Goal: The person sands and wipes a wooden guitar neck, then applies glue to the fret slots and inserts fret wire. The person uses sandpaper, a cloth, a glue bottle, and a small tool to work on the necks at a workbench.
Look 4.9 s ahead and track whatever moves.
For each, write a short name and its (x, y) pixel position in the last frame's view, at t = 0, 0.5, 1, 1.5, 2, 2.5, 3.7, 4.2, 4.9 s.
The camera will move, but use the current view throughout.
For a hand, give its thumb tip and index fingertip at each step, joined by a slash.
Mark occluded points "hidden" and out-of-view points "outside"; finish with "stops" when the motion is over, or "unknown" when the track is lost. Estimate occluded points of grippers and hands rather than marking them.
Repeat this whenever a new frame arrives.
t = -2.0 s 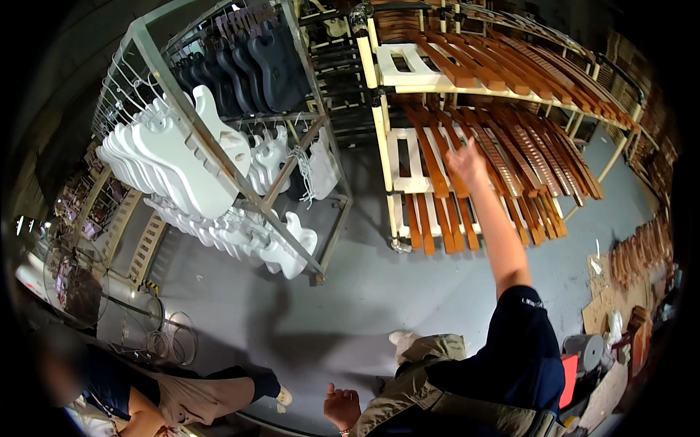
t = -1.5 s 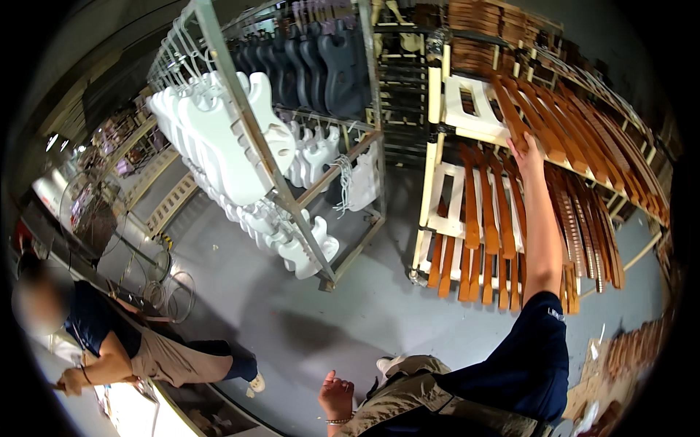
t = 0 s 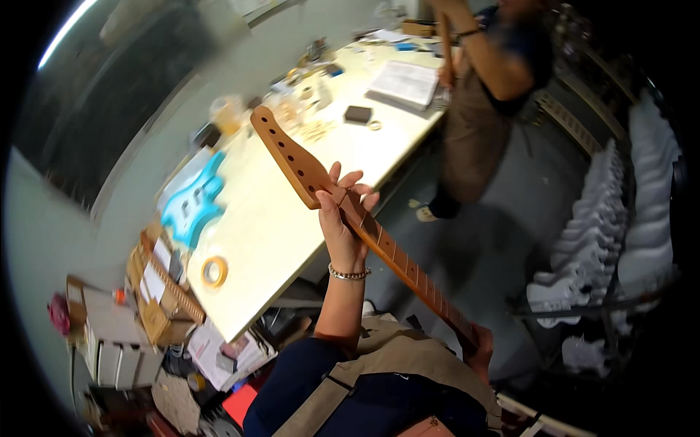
wooden guitar neck: (385, 247) (302, 262) (286, 227) (271, 182) (268, 179) (255, 188) (259, 197) (272, 192) (246, 210)
left hand: (309, 187)/(338, 161) (179, 230)/(190, 204) (181, 206)/(186, 186) (203, 177)/(204, 165) (193, 212)/(199, 208) (188, 227)/(199, 214) (198, 225)/(204, 212) (192, 225)/(199, 214) (232, 194)/(238, 187)
right hand: (464, 335)/(472, 322) (458, 283)/(451, 266) (420, 263)/(411, 240) (396, 210)/(383, 197) (348, 185)/(342, 167) (349, 180)/(347, 170) (366, 165)/(355, 180) (366, 168)/(350, 196) (396, 178)/(377, 192)

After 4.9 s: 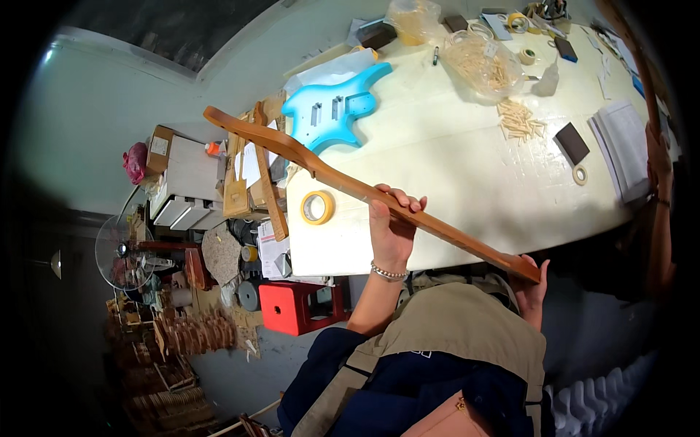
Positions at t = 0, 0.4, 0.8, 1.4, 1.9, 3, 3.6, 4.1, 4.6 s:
wooden guitar neck: (383, 200) (380, 194) (444, 226) (383, 202) (405, 204) (429, 243) (427, 234) (425, 226) (421, 211)
left hand: (372, 203)/(386, 188) (384, 206)/(399, 189) (322, 206)/(338, 187) (382, 215)/(399, 198) (423, 221)/(428, 204) (263, 176)/(278, 131) (270, 176)/(295, 123) (291, 192)/(325, 134) (311, 196)/(341, 139)
right hand: (550, 259)/(525, 257) (553, 264)/(530, 265) (563, 258)/(530, 255) (556, 264)/(539, 264) (553, 267)/(535, 271) (539, 268)/(521, 276) stops

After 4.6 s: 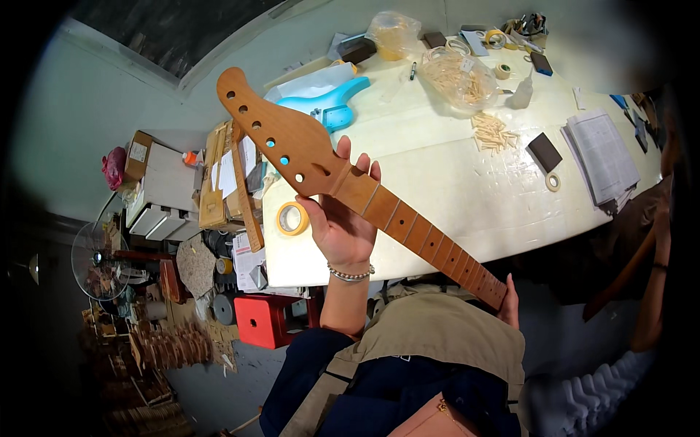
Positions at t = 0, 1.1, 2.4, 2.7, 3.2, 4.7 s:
wooden guitar neck: (396, 219) (377, 216) (429, 247) (418, 250) stops
wooden guitar neck: (626, 275) (626, 275) (500, 111) (476, 127) (393, 205) (398, 180)
left hand: (291, 200)/(321, 146) (356, 224)/(399, 191) (374, 248)/(382, 261) (371, 217)/(378, 214) (306, 273)/(291, 208) (223, 255)/(249, 240)
right hand: (511, 273)/(497, 285) (510, 252)/(494, 261) (492, 140)/(491, 109) (492, 149)/(488, 136) (444, 221)/(436, 208) (416, 214)/(419, 205)

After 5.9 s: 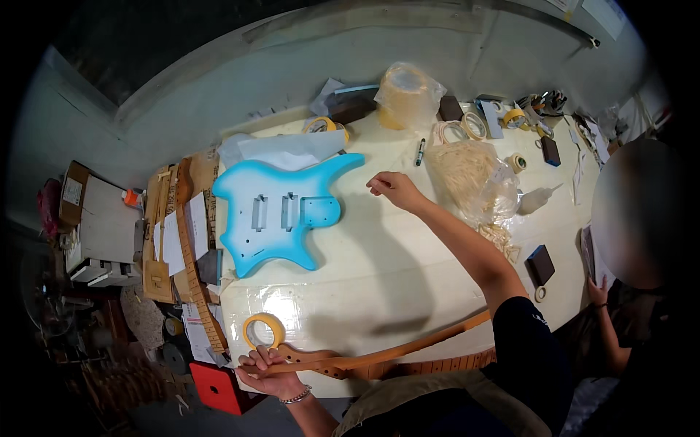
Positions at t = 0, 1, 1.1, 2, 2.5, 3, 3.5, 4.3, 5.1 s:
wooden guitar neck: (392, 353) (389, 353) (385, 350) (390, 370) (411, 400) (418, 407) (421, 403) (418, 402) (430, 418)
blue-grey sandpaper sheet: (327, 96) (327, 96) (329, 94) (416, 277) (364, 431) outside outside (337, 426) (397, 433)
left hand: (233, 367)/(251, 364) (237, 358)/(254, 356) (238, 359)/(255, 356) (253, 397)/(256, 374) (317, 413)/(313, 407) (313, 418)/(311, 414) (310, 417)/(308, 418) (289, 427)/(291, 408) outside/(291, 435)
right hand: (373, 183)/(370, 188) (352, 113)/(348, 107) (349, 103)/(344, 98) (448, 286)/(446, 262) (376, 415)/(380, 417) outside outside (335, 415)/(335, 405) (387, 414)/(401, 406)

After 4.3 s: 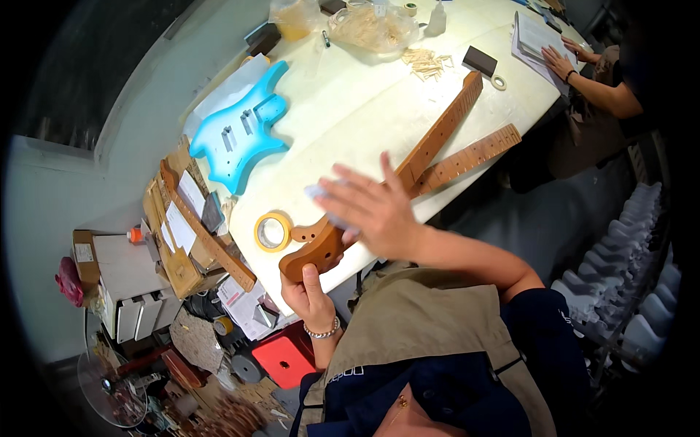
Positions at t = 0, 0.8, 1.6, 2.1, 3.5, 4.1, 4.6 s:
wooden guitar neck: (413, 166) (426, 156) (401, 152) (396, 145) (384, 131) (396, 155) (402, 178)
blue-grey sandpaper sheet: (331, 202) (383, 166) (296, 259) (323, 183) (381, 109) (388, 74) (296, 44)
left hand: (304, 265)/(302, 248) (313, 277)/(294, 249) (301, 268)/(285, 267) (312, 275)/(291, 267) (253, 252)/(254, 234) (252, 263)/(236, 245) (274, 299)/(258, 272)
right hand: (343, 223)/(324, 193) (389, 189)/(384, 155) (320, 295)/(291, 271) (365, 227)/(343, 190) (404, 127)/(403, 100) (401, 73)/(398, 69) (323, 70)/(325, 75)

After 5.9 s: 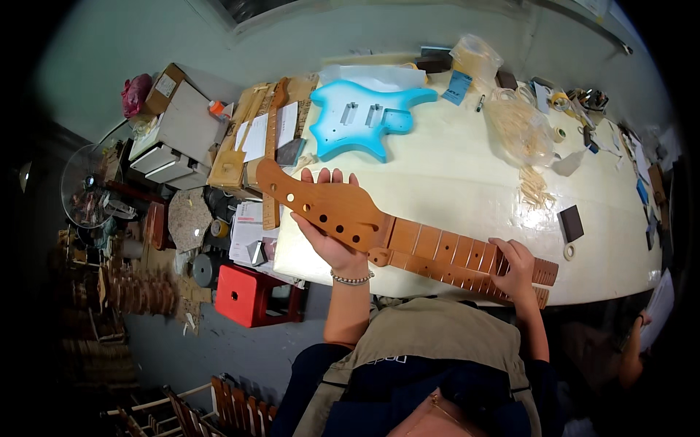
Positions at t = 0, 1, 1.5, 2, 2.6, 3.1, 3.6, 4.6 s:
wooden guitar neck: (429, 243) (443, 233) (439, 224) (420, 213) (421, 266) (424, 274) (421, 277) (418, 284)
blue-grey sandpaper sheet: (457, 87) (457, 87) (457, 87) (483, 118) (365, 259) (351, 259) (354, 262) (343, 272)
left hand: (293, 209)/(307, 176) (291, 212)/(293, 184) (296, 205)/(303, 189) (325, 201)/(313, 184) (336, 282)/(316, 263) (327, 279)/(311, 268) (325, 275)/(311, 273) (325, 284)/(306, 275)
right hand: (496, 266)/(494, 241) (489, 248)/(493, 226) (461, 105)/(461, 106) (490, 130)/(497, 111) (384, 296)/(381, 275) (342, 303)/(349, 273) (334, 301)/(338, 269) (317, 310)/(329, 277)

